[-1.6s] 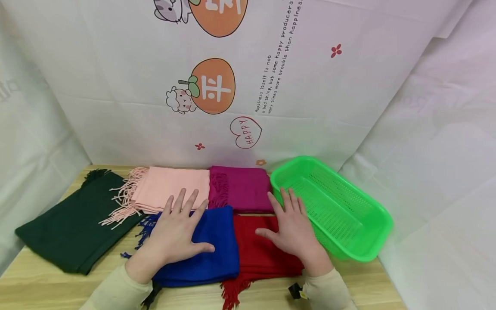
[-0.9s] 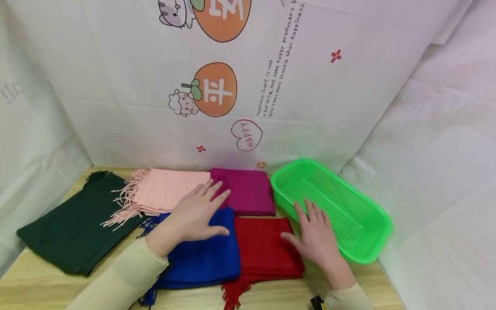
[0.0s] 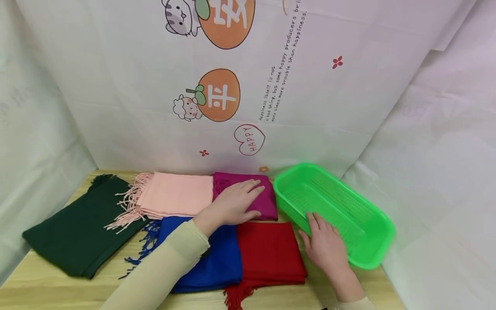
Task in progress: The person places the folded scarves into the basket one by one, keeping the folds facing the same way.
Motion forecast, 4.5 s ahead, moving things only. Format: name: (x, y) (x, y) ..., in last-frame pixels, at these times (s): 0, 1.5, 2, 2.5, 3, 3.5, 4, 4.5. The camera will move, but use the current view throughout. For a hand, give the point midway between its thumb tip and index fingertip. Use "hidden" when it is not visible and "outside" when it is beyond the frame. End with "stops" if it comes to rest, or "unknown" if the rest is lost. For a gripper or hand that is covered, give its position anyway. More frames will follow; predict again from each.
left hand: (267, 200) (285, 204) (286, 200) (286, 198) (284, 196) (281, 199) (281, 201) (282, 204)
right hand: (310, 221) (314, 222) (315, 222) (317, 223) (317, 223) (318, 225) (320, 226) (321, 228)

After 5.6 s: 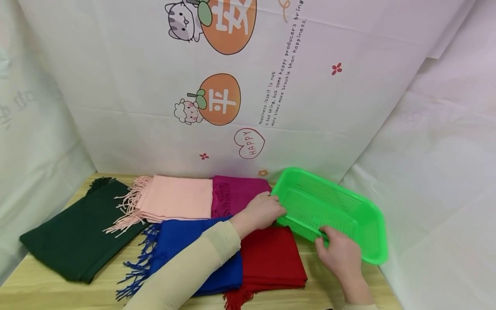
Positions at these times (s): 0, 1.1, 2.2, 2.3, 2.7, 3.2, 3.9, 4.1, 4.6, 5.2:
green plastic basket: (328, 214) (328, 209) (325, 204) stops
left hand: (283, 215) (288, 220) (291, 224) (292, 224) (294, 226) (298, 229) (299, 232) (300, 232) (298, 229) (284, 219)
right hand: (326, 234) (330, 231) (336, 228) (337, 227) (339, 226) (342, 226) (343, 226) (344, 226) (342, 226) (331, 224)

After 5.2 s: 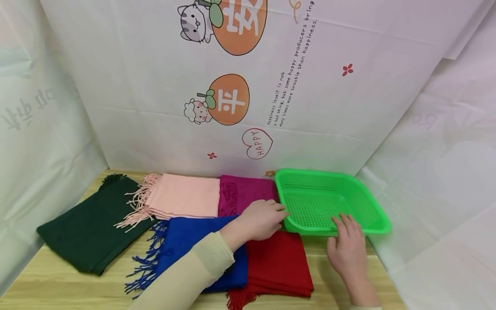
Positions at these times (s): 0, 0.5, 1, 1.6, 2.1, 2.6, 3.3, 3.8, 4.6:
left hand: (290, 220) (268, 216) (254, 214) (237, 217) (221, 218) (206, 222) (190, 232) (185, 235) (178, 242)
right hand: (338, 227) (330, 225) (315, 222) (294, 223) (275, 226) (262, 230) (252, 236) (247, 243) (241, 244)

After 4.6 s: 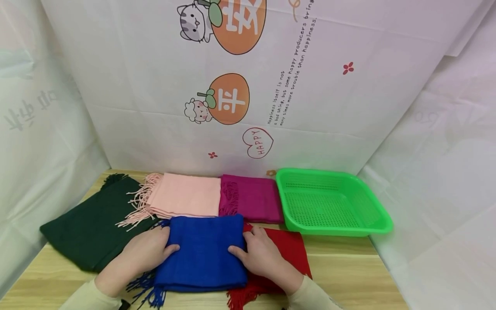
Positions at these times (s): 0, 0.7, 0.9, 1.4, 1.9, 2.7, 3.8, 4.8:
left hand: (179, 241) (183, 241) (183, 239) (184, 241) (187, 239) (191, 233) (190, 233) (194, 224)
right hand: (242, 243) (236, 242) (235, 241) (233, 241) (230, 244) (230, 241) (230, 239) (234, 232)

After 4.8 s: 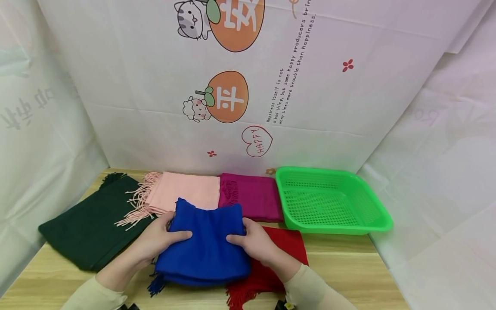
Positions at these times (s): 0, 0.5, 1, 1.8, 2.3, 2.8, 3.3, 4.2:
folded blue scarf: (207, 244) (214, 233) (230, 222) (254, 208) (270, 204) (284, 200) (295, 198) (307, 198)
left hand: (193, 223) (199, 213) (214, 202) (238, 189) (252, 186) (266, 183) (274, 181) (288, 183)
right hand: (233, 231) (241, 221) (256, 212) (279, 199) (294, 194) (307, 191) (315, 189) (326, 188)

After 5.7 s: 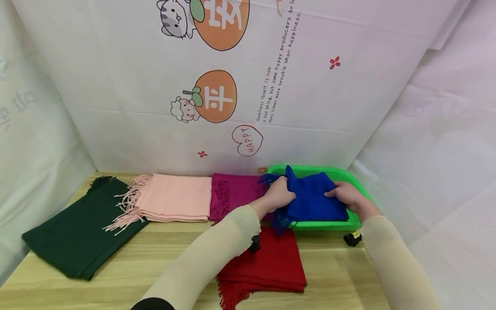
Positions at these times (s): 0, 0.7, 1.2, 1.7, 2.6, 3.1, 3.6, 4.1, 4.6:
left hand: (296, 185) (303, 193) (303, 197) (304, 206) (303, 207) (298, 194) (282, 192) (265, 199) (247, 209)
right hand: (333, 190) (339, 190) (340, 192) (340, 193) (337, 197) (326, 183) (318, 193) (312, 205) (302, 216)

